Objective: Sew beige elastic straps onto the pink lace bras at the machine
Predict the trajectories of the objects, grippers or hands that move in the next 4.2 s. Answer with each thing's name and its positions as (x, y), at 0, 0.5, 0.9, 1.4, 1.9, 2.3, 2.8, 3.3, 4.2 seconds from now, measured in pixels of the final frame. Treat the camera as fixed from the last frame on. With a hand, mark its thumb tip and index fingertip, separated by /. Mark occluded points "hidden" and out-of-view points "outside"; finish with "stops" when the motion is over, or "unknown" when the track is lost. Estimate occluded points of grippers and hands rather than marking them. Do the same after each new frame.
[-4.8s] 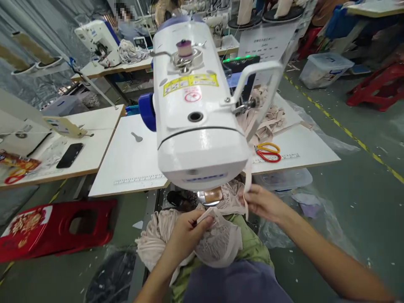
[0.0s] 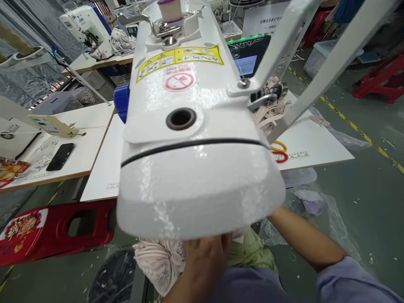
pink lace bra: (237, 235) (240, 237) (243, 225) (223, 218) (221, 217) (222, 218) (247, 245) (227, 247) (229, 245)
beige elastic strap: hidden hidden hidden hidden hidden hidden (225, 232) (125, 218) (219, 234)
left hand: (223, 221)/(219, 198) (223, 221)/(220, 199) (226, 219)/(223, 200) (205, 215)/(194, 192) (215, 216)/(195, 199) (217, 219)/(195, 201) (220, 243)/(220, 245) (61, 214)/(65, 215) (218, 239)/(215, 254)

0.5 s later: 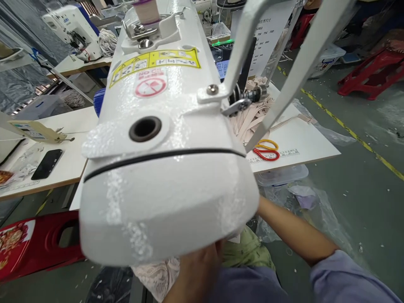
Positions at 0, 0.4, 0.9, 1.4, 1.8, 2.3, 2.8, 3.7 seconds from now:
pink lace bra: (234, 238) (237, 226) (217, 220) (215, 219) (216, 219) (242, 245) (222, 249) (223, 247)
beige elastic strap: hidden hidden hidden hidden hidden (220, 234) (117, 227) (213, 237)
left hand: (217, 223)/(213, 201) (220, 221)/(216, 202) (198, 218)/(187, 195) (209, 218)/(189, 202) (211, 221)/(189, 204) (214, 246)/(215, 248) (44, 227)/(49, 228) (212, 242)/(210, 257)

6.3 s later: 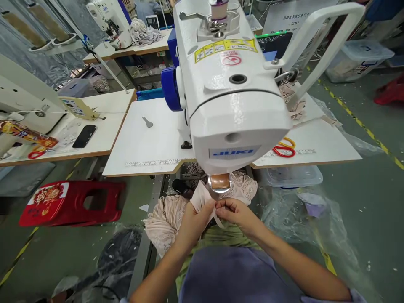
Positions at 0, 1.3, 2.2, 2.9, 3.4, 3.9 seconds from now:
pink lace bra: (203, 200) (204, 207) (210, 201) (213, 200) (215, 205) (206, 190)
beige elastic strap: (218, 219) (220, 224) hidden (236, 204) (240, 203) (228, 179)
left hand: (217, 201)/(216, 202) (219, 215)/(219, 215) (225, 209)/(229, 205) (227, 206)/(221, 214) (218, 211)/(217, 203) (209, 225)/(203, 185)
right hand: (213, 211)/(216, 213) (226, 215)/(224, 217) (233, 209)/(233, 206) (228, 210)/(229, 211) (233, 209)/(231, 209) (230, 183)/(242, 184)

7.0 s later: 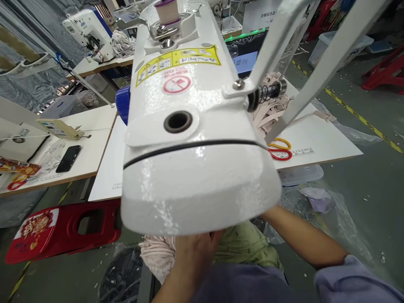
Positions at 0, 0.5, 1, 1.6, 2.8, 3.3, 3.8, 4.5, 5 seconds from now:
pink lace bra: hidden (245, 214) (209, 214) (230, 231) (220, 226) (217, 226) (210, 220) (205, 223) (206, 224)
beige elastic strap: hidden hidden hidden hidden (217, 227) (209, 225) (203, 226) (199, 225) (197, 225)
red and yellow scissors: (276, 150) (276, 150) (276, 150) (276, 150) (276, 150) (260, 190) (239, 243) (235, 243) (235, 240)
left hand: (217, 219)/(212, 196) (218, 217)/(212, 194) (215, 222)/(194, 197) (248, 273)/(257, 254) (217, 225)/(214, 240) (210, 225)/(211, 234) (207, 223)/(209, 236) (200, 223)/(202, 235) (199, 223)/(199, 237)

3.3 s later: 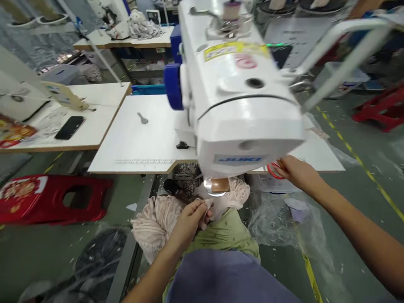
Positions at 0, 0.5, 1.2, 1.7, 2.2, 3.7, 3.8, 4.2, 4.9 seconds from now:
pink lace bra: (216, 206) (210, 201) (205, 202) (206, 203) (208, 203) (203, 196) (199, 198) (185, 203) (210, 194)
beige elastic strap: (208, 205) (203, 205) (199, 203) (197, 204) (202, 212) hidden hidden hidden hidden
red and yellow scissors: (256, 184) (233, 223) (230, 223) (230, 221) hidden hidden hidden hidden (274, 148)
left hand: (211, 203)/(209, 213) (207, 202)/(206, 214) (203, 201)/(200, 213) (201, 201)/(197, 214) (207, 205)/(209, 211) (216, 209)/(215, 186) (214, 206)/(213, 187) (212, 207)/(212, 186) (212, 209)/(198, 182)

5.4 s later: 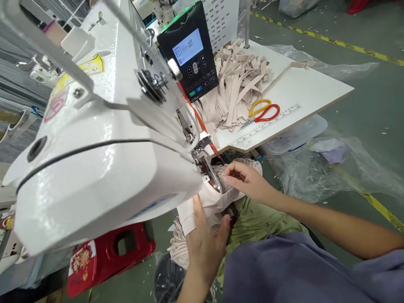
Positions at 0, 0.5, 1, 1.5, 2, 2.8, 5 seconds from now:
pink lace bra: (208, 202) (207, 204) (232, 215) (250, 224) (238, 226) (237, 229) hidden
left hand: (222, 216)/(194, 193) (223, 215)/(194, 193) (274, 253)/(243, 217) (238, 238)/(233, 207) (233, 235)/(239, 246) (231, 236)/(236, 248) (215, 223)/(209, 214)
right hand: (224, 178)/(226, 179) (224, 190)/(227, 185) (238, 201)/(246, 211) (253, 217)/(260, 224) (249, 220)/(251, 228) (246, 225)/(245, 229) unknown

